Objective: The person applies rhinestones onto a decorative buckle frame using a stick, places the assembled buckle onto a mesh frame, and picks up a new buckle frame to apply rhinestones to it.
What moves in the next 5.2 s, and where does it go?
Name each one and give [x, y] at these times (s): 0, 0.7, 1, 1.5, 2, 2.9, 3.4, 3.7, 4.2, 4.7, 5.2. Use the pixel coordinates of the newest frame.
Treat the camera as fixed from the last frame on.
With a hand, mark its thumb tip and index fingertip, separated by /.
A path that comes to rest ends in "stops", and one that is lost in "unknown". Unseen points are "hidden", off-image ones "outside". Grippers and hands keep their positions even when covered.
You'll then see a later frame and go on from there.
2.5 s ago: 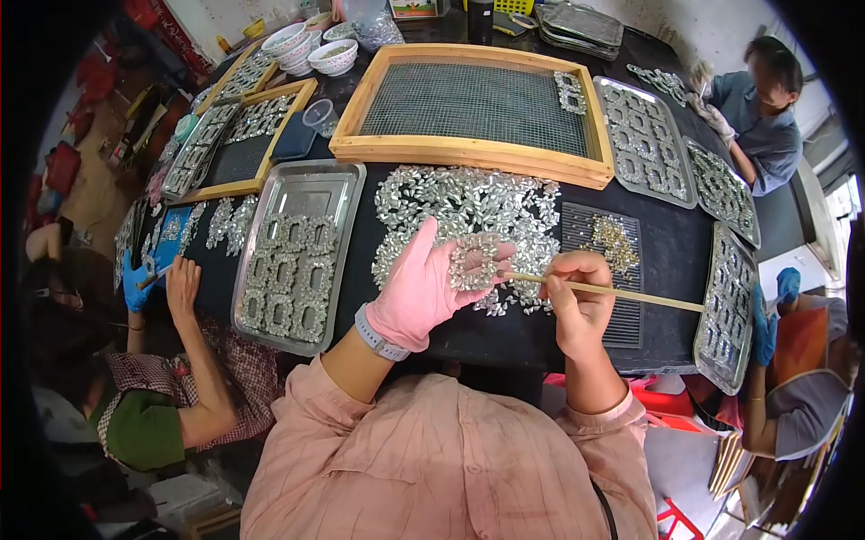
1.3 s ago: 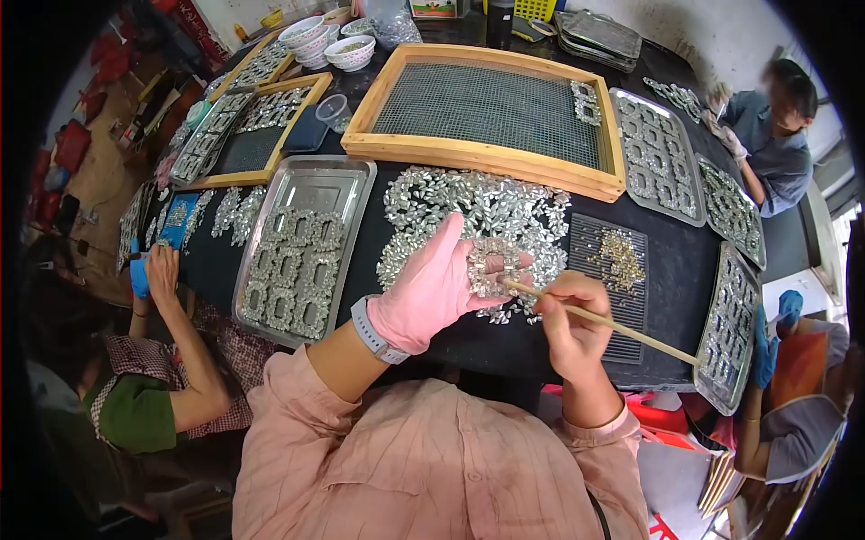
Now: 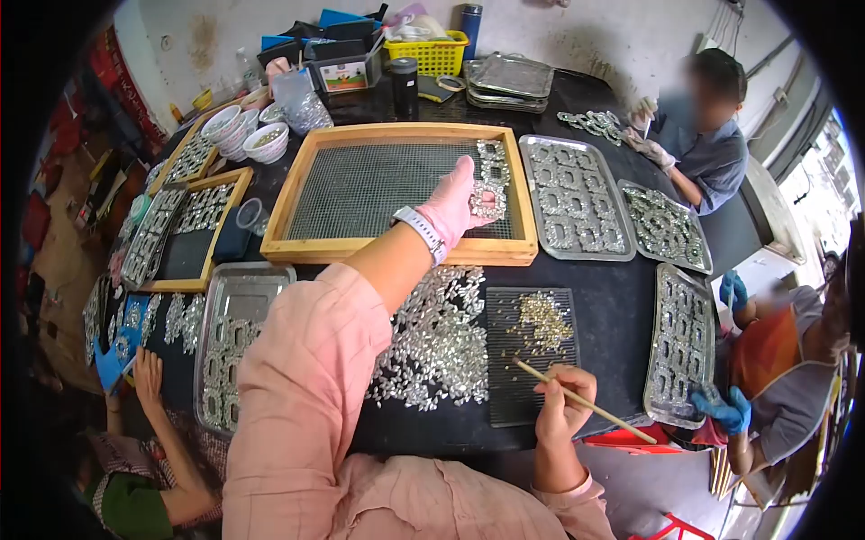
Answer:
wooden stick: [584, 401] [583, 405] [583, 405] [577, 405] [532, 430] [508, 221] [498, 214] [451, 296] [401, 317] [407, 325] [417, 320]
rhinestone buckle frame: [218, 335] [218, 335] [218, 335] hidden hidden [216, 330] [218, 351] [343, 392] [348, 389] stops
left hand: [471, 155]/[493, 175] [490, 156]/[502, 171] [495, 151]/[489, 169] [280, 226]/[282, 220] [216, 333]/[211, 317] [209, 321]/[208, 298] [195, 349]/[206, 333] [323, 399]/[342, 366] [328, 405]/[353, 368] [332, 409]/[348, 358] [337, 412]/[351, 359]
right hand: [550, 380]/[561, 376] [545, 387]/[555, 383] [546, 385]/[556, 381] [546, 383]/[555, 377] [504, 379]/[501, 371] [501, 209]/[500, 198] [488, 193]/[487, 187] [403, 294]/[410, 299] [360, 321]/[371, 328] [364, 326]/[371, 333] [374, 317]/[383, 326]

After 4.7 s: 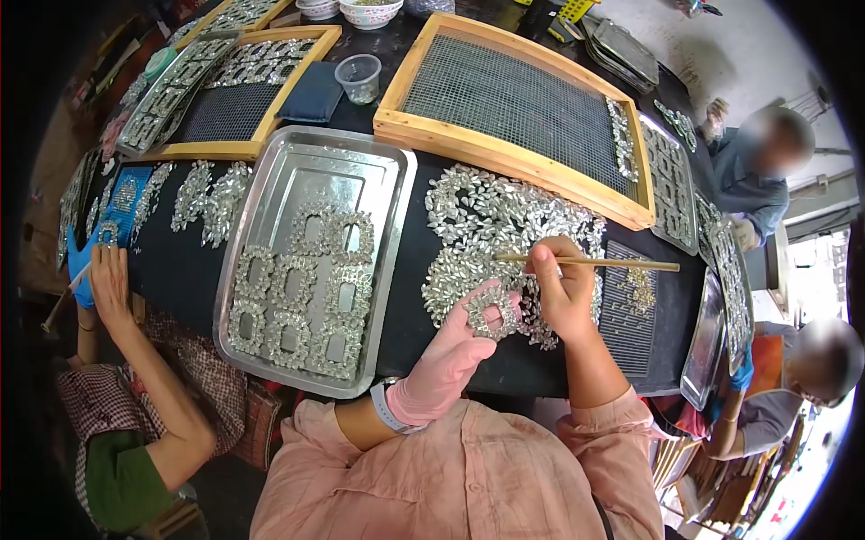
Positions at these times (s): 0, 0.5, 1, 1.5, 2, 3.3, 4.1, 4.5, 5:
wooden stick: [588, 262] [596, 259] [606, 271] [605, 296] [600, 309] [600, 271] [610, 277] [600, 273] [607, 303]
right hand: [532, 250]/[528, 258] [544, 243]/[540, 253] [566, 256]/[555, 270] [552, 287]/[551, 300] [538, 297]/[540, 307] [545, 256]/[547, 264] [562, 261]/[557, 275] [543, 262]/[545, 267] [546, 292]/[548, 300]

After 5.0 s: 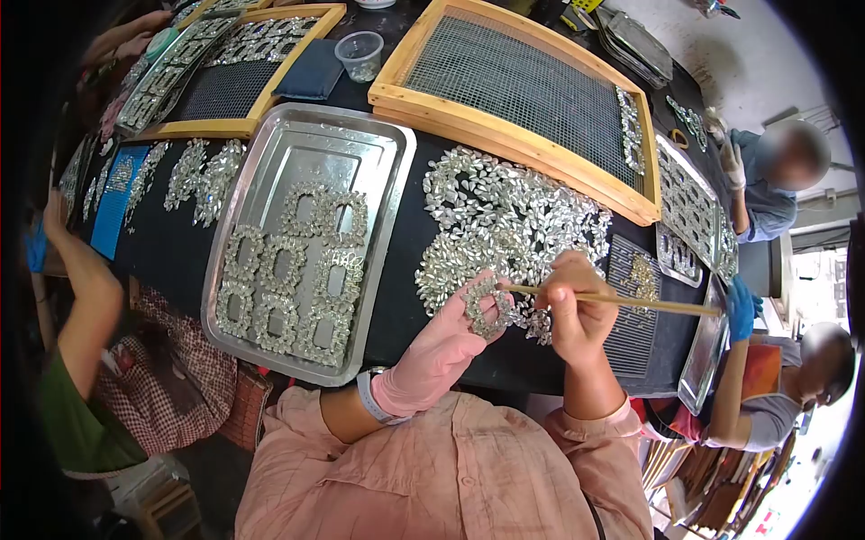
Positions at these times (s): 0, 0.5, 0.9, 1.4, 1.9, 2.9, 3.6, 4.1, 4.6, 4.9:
wooden stick: [611, 300] [594, 327] [589, 333] [618, 288] [609, 262] [618, 269] [597, 267] [586, 279] [587, 287] [588, 301]
right hand: [546, 284]/[548, 293] [510, 306]/[532, 304] [507, 313]/[528, 307] [555, 259]/[557, 269] [550, 244]/[554, 251] [562, 247]/[561, 256] [568, 258]/[551, 270] [544, 275]/[532, 281] [541, 283]/[533, 293] [535, 293]/[529, 302]

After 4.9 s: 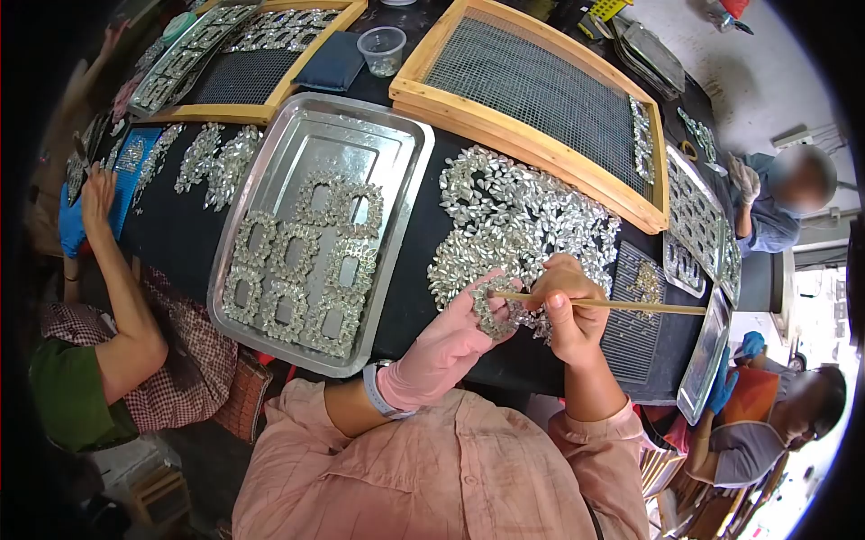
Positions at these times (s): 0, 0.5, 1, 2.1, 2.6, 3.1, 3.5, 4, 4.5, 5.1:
wooden stick: [597, 302] [602, 294] [625, 295] [629, 259] [628, 260] [622, 286] [622, 287] [632, 268] [620, 261] [630, 304]
right hand: [547, 292]/[540, 302] [557, 287]/[548, 295] [581, 268]/[567, 281] [601, 238]/[584, 248] [596, 238]/[581, 250] [567, 281]/[566, 298] [565, 281]/[567, 296] [583, 244]/[572, 257] [570, 239]/[565, 249] [578, 287]/[571, 298]

